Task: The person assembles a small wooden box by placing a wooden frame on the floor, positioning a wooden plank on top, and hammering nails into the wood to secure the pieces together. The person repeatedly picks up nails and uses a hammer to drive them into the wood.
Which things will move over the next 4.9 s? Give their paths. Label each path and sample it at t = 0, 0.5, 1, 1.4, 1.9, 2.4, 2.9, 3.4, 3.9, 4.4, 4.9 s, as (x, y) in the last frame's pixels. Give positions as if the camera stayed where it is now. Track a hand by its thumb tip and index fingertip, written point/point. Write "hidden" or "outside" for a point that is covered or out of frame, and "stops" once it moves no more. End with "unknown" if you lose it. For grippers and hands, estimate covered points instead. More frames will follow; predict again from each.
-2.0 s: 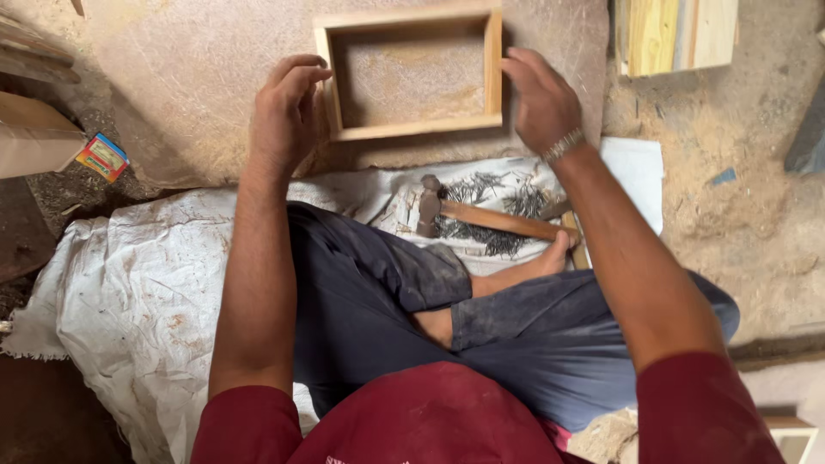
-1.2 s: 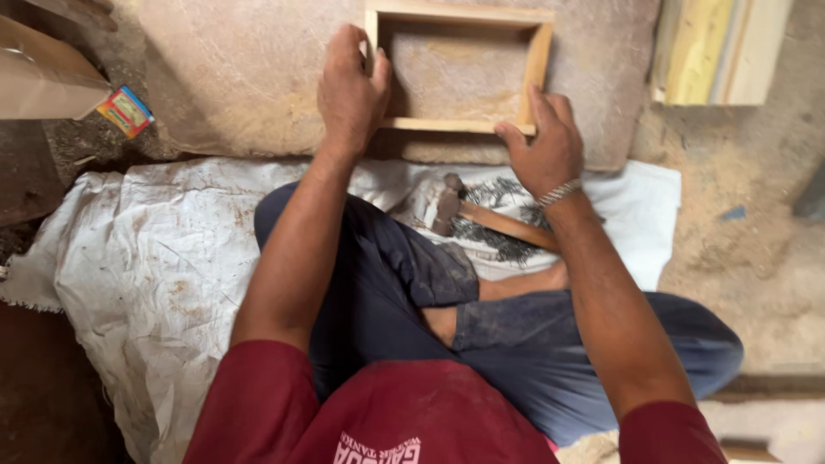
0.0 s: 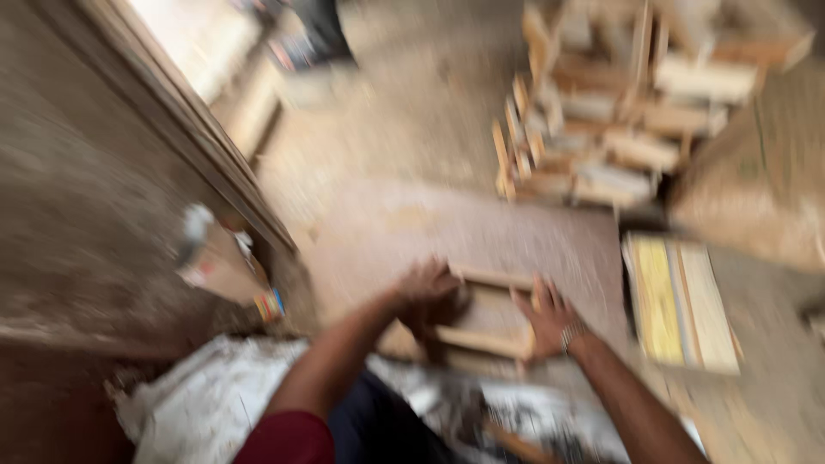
striped wooden plank panel: (682, 302) (682, 302) (682, 302) (682, 302) (682, 330) (749, 353) (549, 420) (514, 424) (478, 448) (483, 305) (487, 301)
left hand: (428, 340)/(459, 277) (415, 363)/(448, 286) (409, 354)/(448, 280) (472, 412)/(467, 351) (462, 408)/(464, 368) (496, 412)/(491, 369) (461, 361)/(532, 378) (441, 368)/(512, 385) (427, 394)/(502, 450) (395, 268)/(413, 295) (413, 305)/(409, 283)
right hand: (523, 371)/(512, 290) (529, 381)/(517, 310) (504, 379)/(509, 304) (665, 363)/(659, 368) (668, 376)/(655, 374) (741, 381)/(735, 379) outside outside/(634, 460) (558, 433)/(545, 428) (555, 325)/(562, 322) (512, 377)/(539, 344)

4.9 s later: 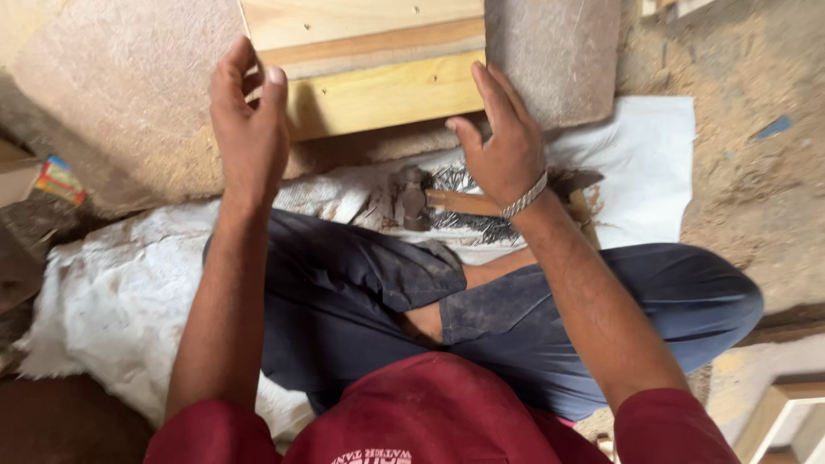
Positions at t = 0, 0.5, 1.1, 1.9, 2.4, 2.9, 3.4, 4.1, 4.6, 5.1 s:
open rectangular wooden frame: (364, 57) (364, 57) (364, 57) hidden hidden hidden hidden (348, 8) outside hidden
striped wooden plank panel: (371, 54) (359, 60) (365, 36) (359, 42) (356, 67) (363, 60) (355, 50) (337, 24) (336, 13) (357, 54)
left hand: (274, 74)/(246, 35) (247, 63)/(240, 40) (382, 93)/outside (335, 56)/outside unknown
right hand: (452, 122)/(481, 62) (431, 113)/(453, 66) (406, 120)/(419, 89) (413, 120)/(421, 91) (441, 101)/(447, 77) (452, 102)/(454, 75) (432, 141)/(454, 103) (480, 180)/(490, 156) (495, 166)/(495, 151) (469, 114)/(479, 75)

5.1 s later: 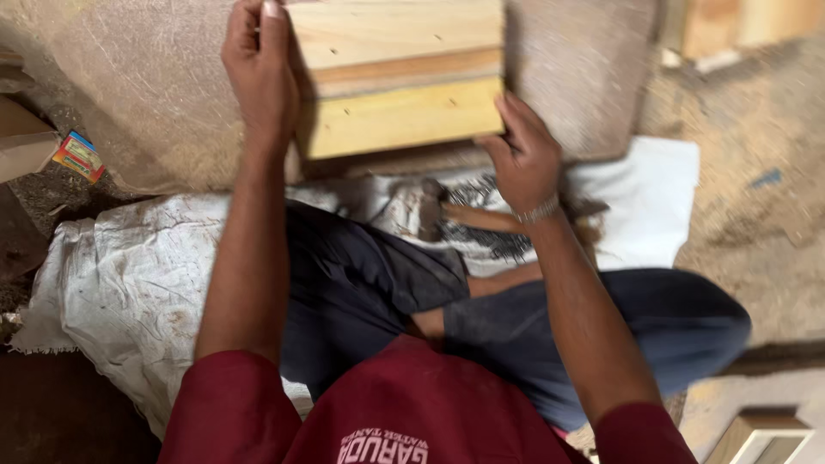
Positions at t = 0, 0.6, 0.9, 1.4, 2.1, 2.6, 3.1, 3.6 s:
striped wooden plank panel: (400, 71) (377, 42) (380, 36) (380, 41) (292, 140) (339, 145) (392, 58) (373, 67)
left hand: (270, 4)/(286, 7) (281, 117)/(291, 100) (289, 114)/(294, 94) (292, 113)/(296, 97) (173, 141)/(173, 131) (261, 47)/(254, 71) outside (287, 15)/outside
right hand: (489, 134)/(504, 99) (466, 106)/(481, 71) (467, 102)/(478, 69) (465, 103)/(480, 67) (371, 250)/(403, 191) (422, 191)/(420, 142) (445, 152)/(461, 119) (449, 136)/(467, 94)

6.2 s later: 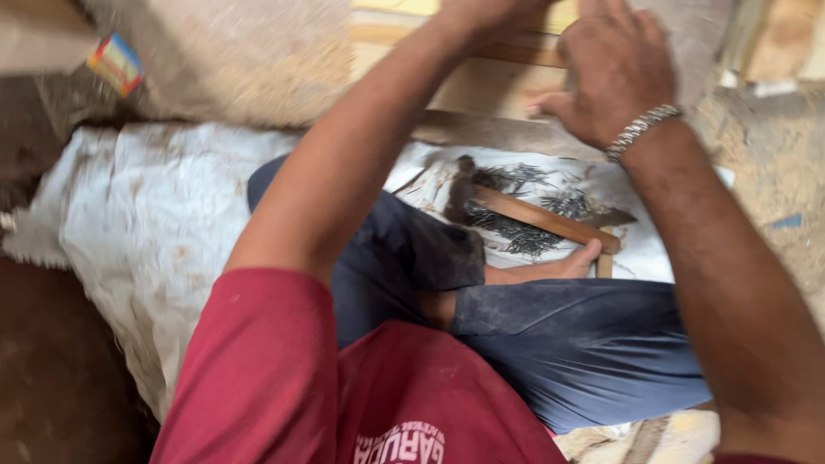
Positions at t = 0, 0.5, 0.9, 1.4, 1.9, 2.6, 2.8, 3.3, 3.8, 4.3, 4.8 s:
striped wooden plank panel: (462, 45) (499, 36) (512, 11) (502, 25) (454, 47) (440, 42) (446, 36) (435, 35) (435, 34) (435, 34) (441, 29)
ball-peen hammer with wooden handle: (526, 214) (526, 214) (526, 214) (526, 214) (526, 214) (526, 214) (526, 214) (526, 214) (517, 211) (571, 190) (555, 107)
left hand: (551, 5)/(518, 11) outside/(398, 27) outside/(434, 15) outside (536, 111)/outside (496, 138)/outside (479, 144)/outside (477, 138)/outside unknown
right hand: (531, 113)/(559, 55) (563, 111)/(581, 10) (582, 124)/outside (577, 135)/(598, 8) (537, 142)/(554, 31) (499, 148)/(550, 80) (501, 149)/(554, 91) (529, 138)/(553, 94) (493, 213)/(502, 192) (551, 219)/(574, 191) (521, 122)/(570, 87)

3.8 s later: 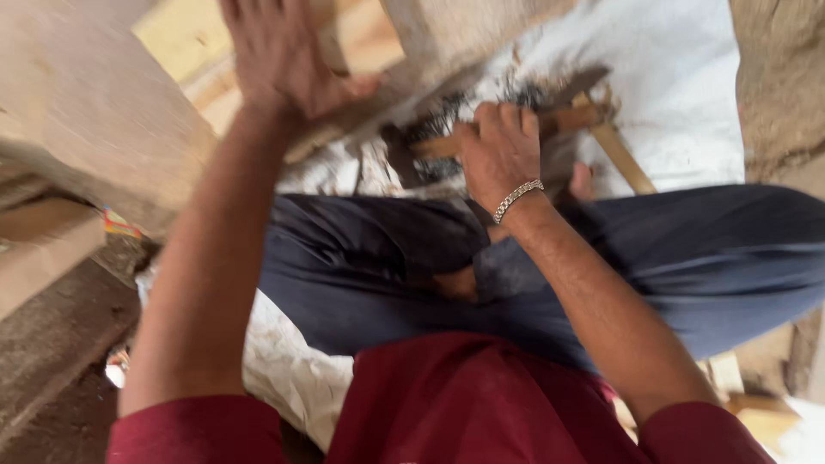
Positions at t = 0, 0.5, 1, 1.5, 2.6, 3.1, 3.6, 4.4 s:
striped wooden plank panel: (271, 47) (272, 46) (271, 39) (271, 37) (269, 42) (314, 48) (302, 56) (289, 29)
ball-peen hammer with wooden handle: (483, 137) (497, 94) (429, 23) (424, 3) outside stops
right hand: (462, 154)/(458, 129) (496, 135)/(510, 88) (412, 59)/outside (404, 40)/outside (412, 50)/(389, 34) (403, 41)/(395, 28) (405, 45)/(408, 39) (389, 32)/(393, 31)

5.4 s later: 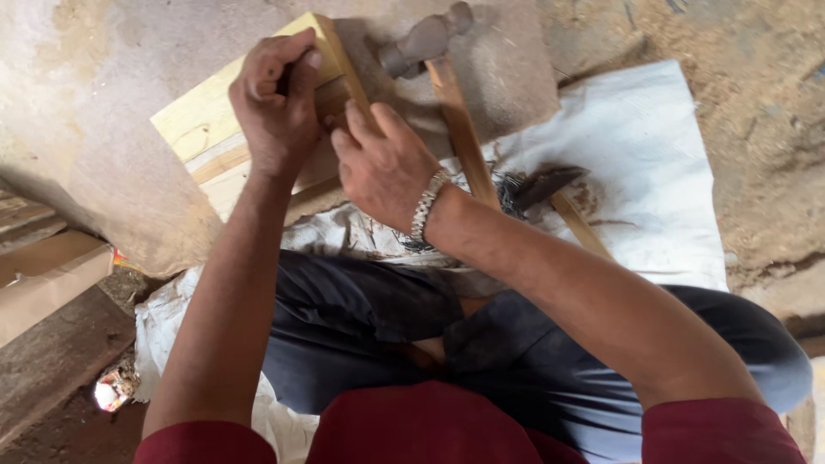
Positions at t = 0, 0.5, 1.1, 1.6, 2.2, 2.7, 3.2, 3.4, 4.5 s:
striped wooden plank panel: (264, 129) (269, 125) (281, 114) (296, 114) (303, 106) (313, 106) (313, 97) (312, 92) (303, 100)
ball-peen hammer with wooden handle: (454, 110) (454, 108) (437, 106) (406, 87) (406, 94) (738, 191) outside (499, 48) (430, 52)
small dark nail: (313, 48) (326, 38) (351, 32) (366, 25) hidden hidden hidden outside (368, 11)
left hand: (313, 52)/(311, 41) (322, 43)/(322, 30) (349, 38)/(337, 26) (367, 34)/(344, 23) (355, 36)/(329, 14) (364, 11)/outside (343, 6)/outside (361, 29)/outside (370, 20)/outside
right hand: (355, 169)/(368, 164) (432, 157)/(453, 122) (453, 193)/(473, 147) (444, 181)/(449, 125) (441, 188)/(449, 129) (531, 190)/(607, 125) (500, 147)/(554, 89) (500, 153)/(539, 86) (468, 167)/(483, 111)

